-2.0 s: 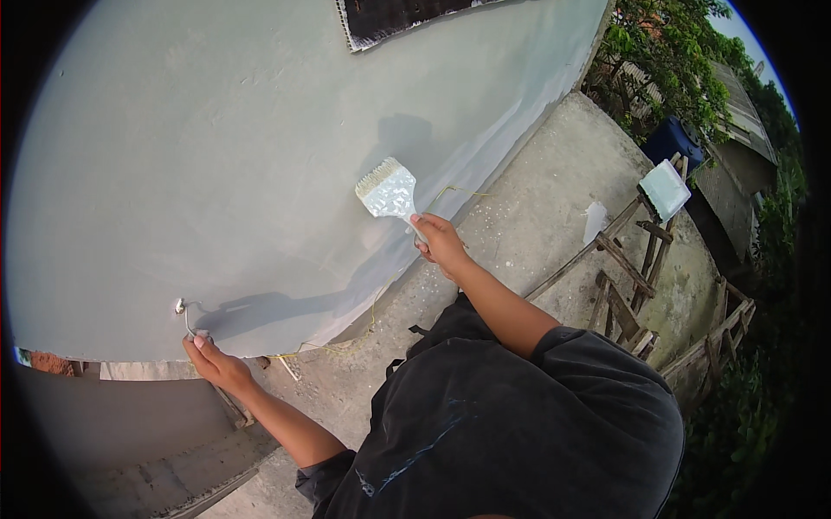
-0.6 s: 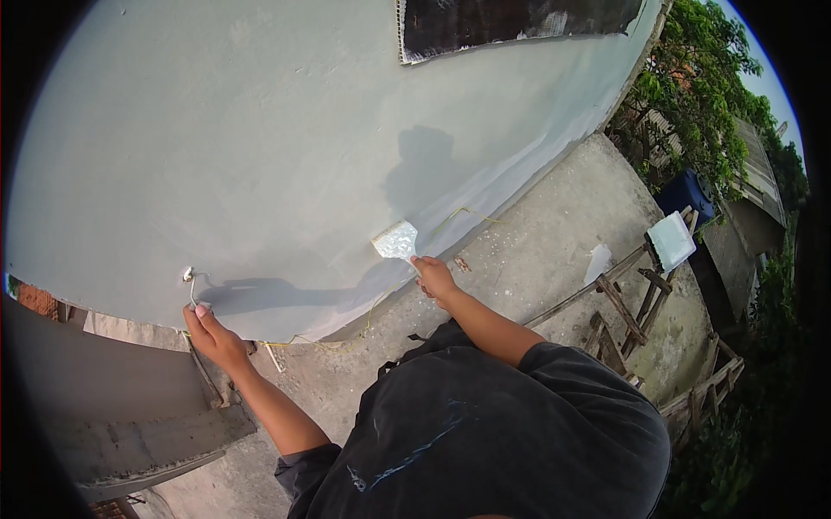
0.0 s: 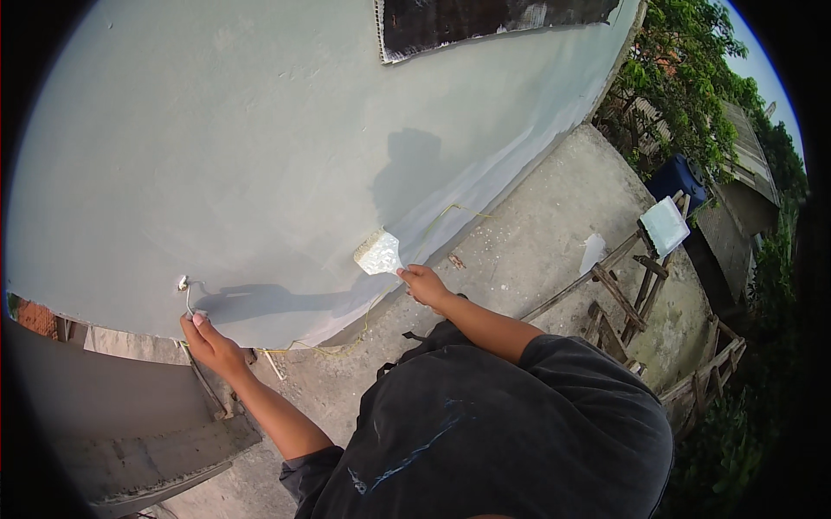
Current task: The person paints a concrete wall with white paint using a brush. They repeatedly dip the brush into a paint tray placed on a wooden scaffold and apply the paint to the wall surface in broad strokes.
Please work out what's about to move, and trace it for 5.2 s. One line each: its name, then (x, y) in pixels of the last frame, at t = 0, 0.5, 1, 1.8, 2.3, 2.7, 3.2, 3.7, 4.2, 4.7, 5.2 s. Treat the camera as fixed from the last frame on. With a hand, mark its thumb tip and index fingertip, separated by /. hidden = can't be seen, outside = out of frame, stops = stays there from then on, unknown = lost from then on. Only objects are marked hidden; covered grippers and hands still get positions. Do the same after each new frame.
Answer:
wide white paint brush: (384, 257) (386, 258) (392, 258) (382, 263) (376, 259) (380, 252) (399, 230) (393, 218) (390, 223) (378, 230) (375, 238)
right hand: (400, 268)/(401, 276) (400, 271)/(402, 282) (403, 271)/(407, 282) (397, 276)/(399, 285) (389, 273)/(390, 283) (393, 267)/(394, 275) (412, 245)/(413, 252) (412, 238)/(413, 246) (407, 246)/(409, 255) (397, 251)/(401, 259) (392, 262)/(395, 271)

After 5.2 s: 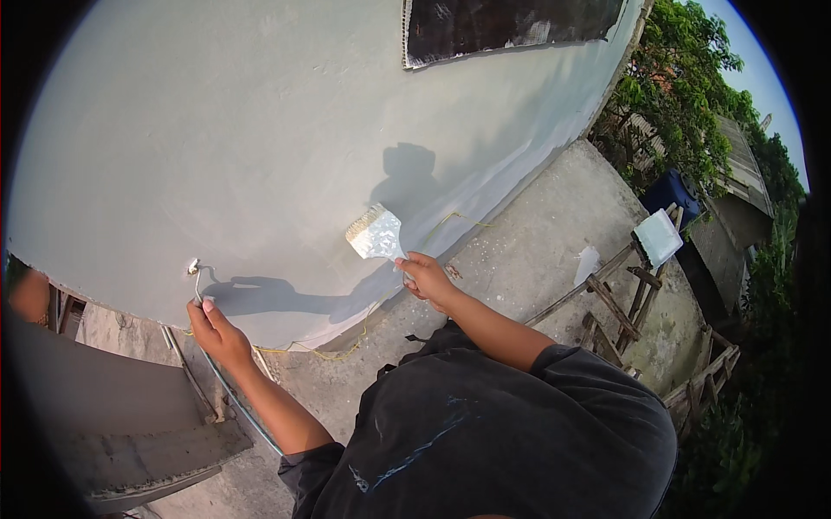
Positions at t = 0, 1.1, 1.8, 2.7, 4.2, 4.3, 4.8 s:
wide white paint brush: (382, 239) (364, 225) (377, 203) (401, 247) (419, 229) (415, 183) (420, 218)
right hand: (398, 263)/(400, 271) (379, 252)/(382, 261) (394, 230)/(393, 239) (413, 264)/(416, 272) (432, 246)/(430, 257) (435, 203)/(432, 216) (440, 228)/(439, 241)

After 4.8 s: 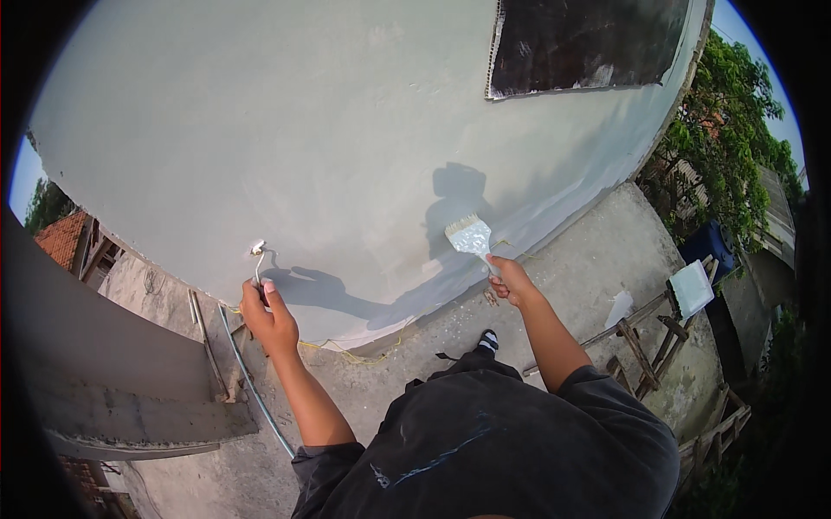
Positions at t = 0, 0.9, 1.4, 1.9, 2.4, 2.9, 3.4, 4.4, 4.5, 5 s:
wide white paint brush: (474, 240) (513, 178) (535, 139) (538, 177) (518, 196) (503, 157) (556, 280) (622, 400) (624, 397) (653, 287)
left hand: (269, 284)/(268, 288) (266, 288)/(268, 290) (256, 294)/(263, 294) (247, 291)/(258, 297) (246, 287)/(254, 288) (233, 287)/(239, 288) (239, 284)/(233, 282) (530, 279)/(529, 284) (537, 274)/(536, 279) (569, 241)/(566, 246)
right hand: (491, 252)/(489, 264) (531, 197)/(530, 212) (558, 162)/(556, 170) (553, 191)/(552, 202) (529, 209)/(525, 221) (515, 182)/(511, 198) (558, 293)/(555, 303) (615, 405)/(609, 407) (617, 402)/(610, 403) (650, 297)/(645, 301)

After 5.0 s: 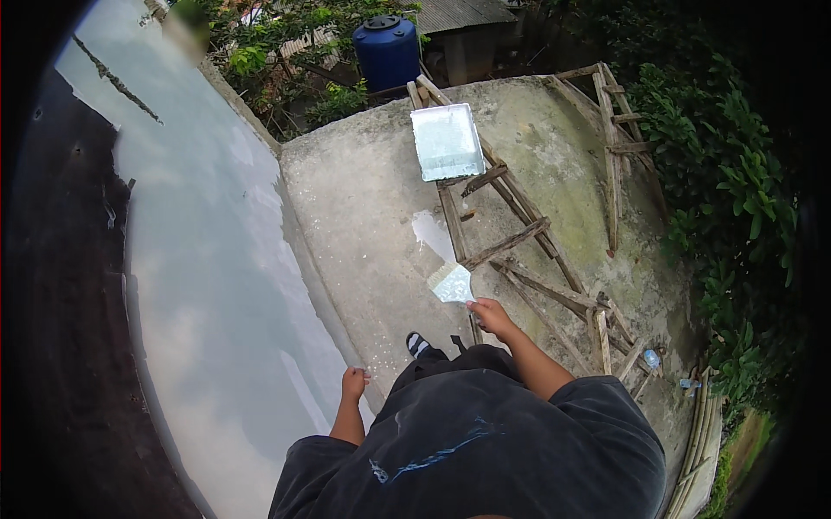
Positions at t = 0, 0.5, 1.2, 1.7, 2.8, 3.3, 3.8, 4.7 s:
wide white paint brush: (456, 288) (451, 210) (453, 176) (450, 184) (472, 183) (455, 195) (462, 170) (399, 74)
left hand: (361, 370)/(365, 372) (345, 361)/(348, 365) (331, 321)/(331, 325) (327, 306)/(327, 310) (311, 286)/(313, 293) (316, 288)/(317, 294) (315, 272)/(318, 276) (302, 219)/(305, 222)
right hand: (470, 304)/(472, 313) (459, 228)/(460, 231) (455, 180)/(453, 182) (455, 188)/(454, 190) (472, 189)/(472, 193) (463, 200)/(461, 204) (467, 179)/(466, 182) (405, 88)/(402, 88)

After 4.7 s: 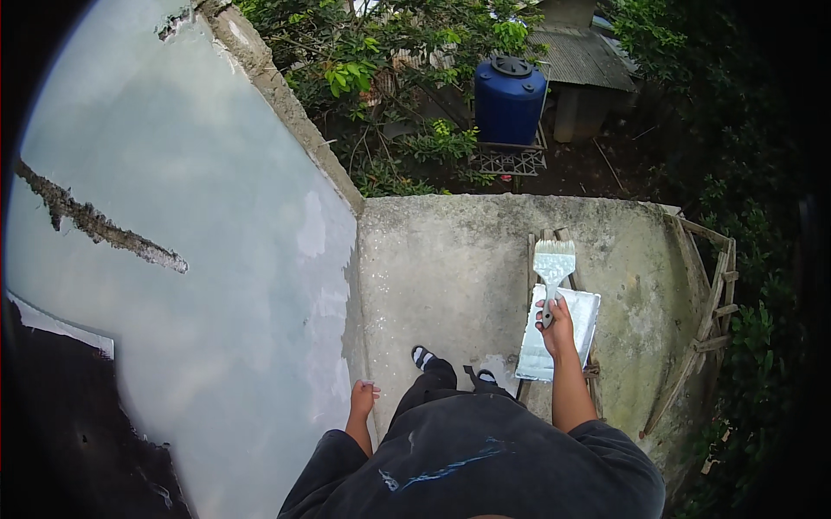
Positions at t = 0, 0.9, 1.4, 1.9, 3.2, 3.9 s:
wide white paint brush: (553, 270) (376, 183) (334, 158) (307, 165) (291, 163) (301, 161)
left hand: (370, 383)/(372, 384) (202, 279)/(202, 266) (180, 224)/(152, 225) (169, 216)/(139, 232) (170, 228)/(139, 253) (163, 239)/(136, 263)
right hand: (552, 301)/(548, 295) (394, 207)/(387, 205) (354, 168)/(351, 173) (323, 167)/(328, 175) (307, 163)/(312, 169) (314, 160)/(321, 165)

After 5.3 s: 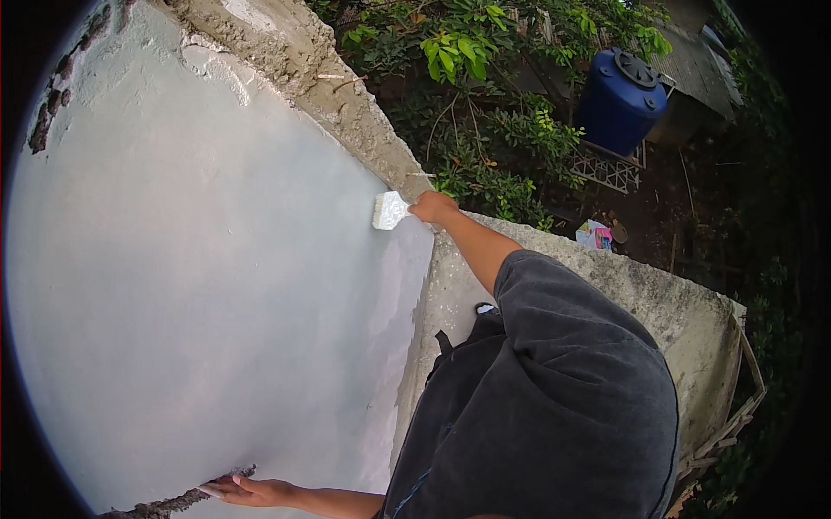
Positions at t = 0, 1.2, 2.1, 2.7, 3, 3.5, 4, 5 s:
wide white paint brush: (392, 210) (381, 239) (373, 233) (378, 224) (369, 199) (359, 218) (382, 242) (342, 239)
right hand: (409, 209)/(418, 203) (396, 241)/(407, 235) (392, 235)/(404, 233) (396, 228)/(409, 231) (388, 213)/(397, 226) (380, 219)/(392, 224) (397, 242)/(409, 243) (369, 245)/(377, 241)

